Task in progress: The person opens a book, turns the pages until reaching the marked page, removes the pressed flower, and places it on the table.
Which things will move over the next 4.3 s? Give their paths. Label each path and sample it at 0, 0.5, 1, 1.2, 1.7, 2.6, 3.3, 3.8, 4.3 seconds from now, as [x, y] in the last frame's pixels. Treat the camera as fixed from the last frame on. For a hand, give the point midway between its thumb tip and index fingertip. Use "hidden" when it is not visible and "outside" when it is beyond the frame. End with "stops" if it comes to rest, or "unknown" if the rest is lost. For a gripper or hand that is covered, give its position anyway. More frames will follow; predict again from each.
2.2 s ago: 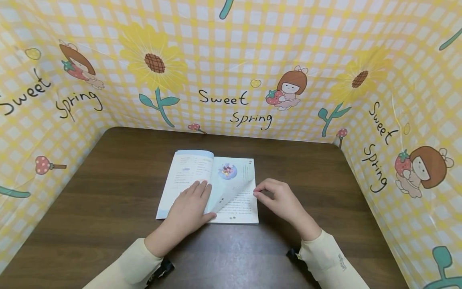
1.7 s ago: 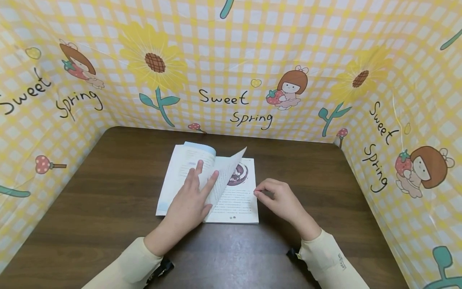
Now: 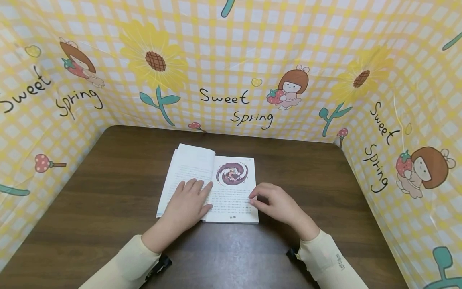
right hand: [242, 200] [241, 203] [238, 209] [238, 211] [237, 215] [237, 214] [242, 212] [245, 210] [243, 203]

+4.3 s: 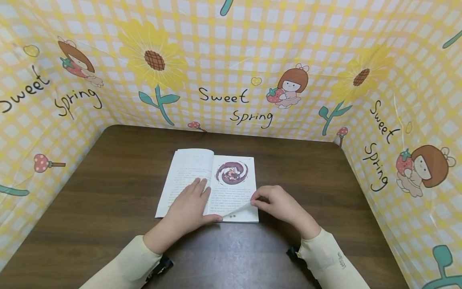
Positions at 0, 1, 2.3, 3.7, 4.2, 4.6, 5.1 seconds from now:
left hand: [208, 202] [212, 195] [201, 198] [200, 200] [197, 201] [199, 200] [202, 202]
right hand: [243, 202] [247, 192] [246, 195] [240, 207] [238, 211] [235, 211] [234, 214]

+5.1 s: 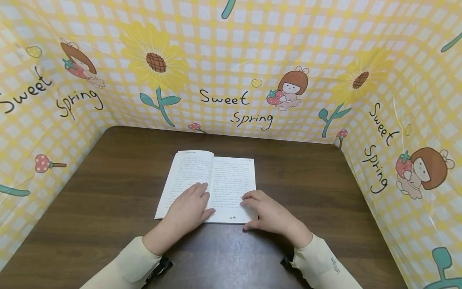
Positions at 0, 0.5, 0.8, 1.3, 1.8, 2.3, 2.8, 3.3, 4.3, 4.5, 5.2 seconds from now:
left hand: [202, 203] [204, 203] [204, 203] [205, 204] [207, 208] [206, 206] [212, 196] [211, 199] [207, 200] [206, 200] [203, 199]
right hand: [234, 215] [235, 214] [235, 212] [243, 213] [242, 204] [244, 198] [248, 190] [248, 191] [245, 195] [245, 196] [239, 211]

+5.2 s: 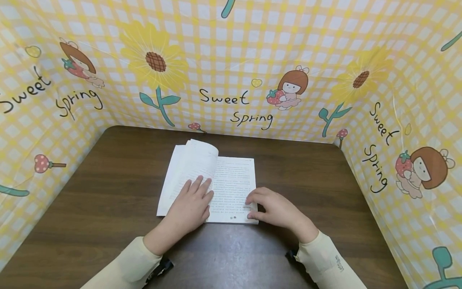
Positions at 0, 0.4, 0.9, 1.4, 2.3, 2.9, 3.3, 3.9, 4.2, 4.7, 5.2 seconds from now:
right hand: [240, 210] [238, 212] [237, 214] [238, 215] [238, 216] [239, 213] [243, 213] [241, 204] [243, 198] [249, 189] [248, 191]

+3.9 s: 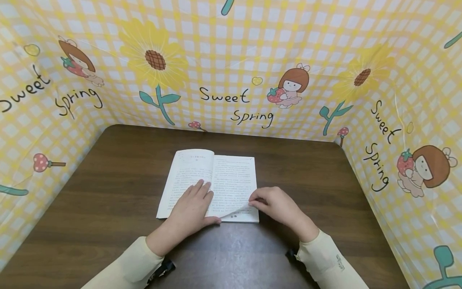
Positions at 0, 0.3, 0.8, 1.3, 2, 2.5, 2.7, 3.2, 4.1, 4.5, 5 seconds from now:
left hand: [209, 206] [208, 204] [213, 195] [208, 199] [204, 192] [203, 197] stops
right hand: [242, 203] [244, 197] [249, 188] [249, 190] [247, 192] [243, 198] [241, 202] [240, 207] [238, 212] stops

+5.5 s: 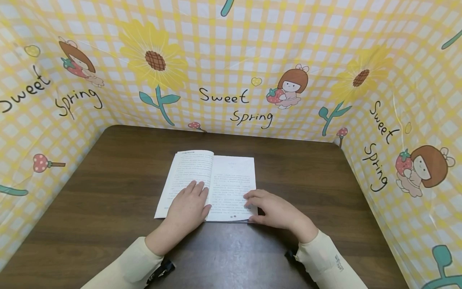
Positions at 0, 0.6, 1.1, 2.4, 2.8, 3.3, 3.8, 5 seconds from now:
left hand: [201, 197] [202, 197] [208, 203] [209, 197] [208, 194] [209, 197] [207, 201] [204, 201]
right hand: [240, 212] [246, 209] [244, 202] [247, 190] [246, 192] [246, 192] [245, 195] [244, 197]

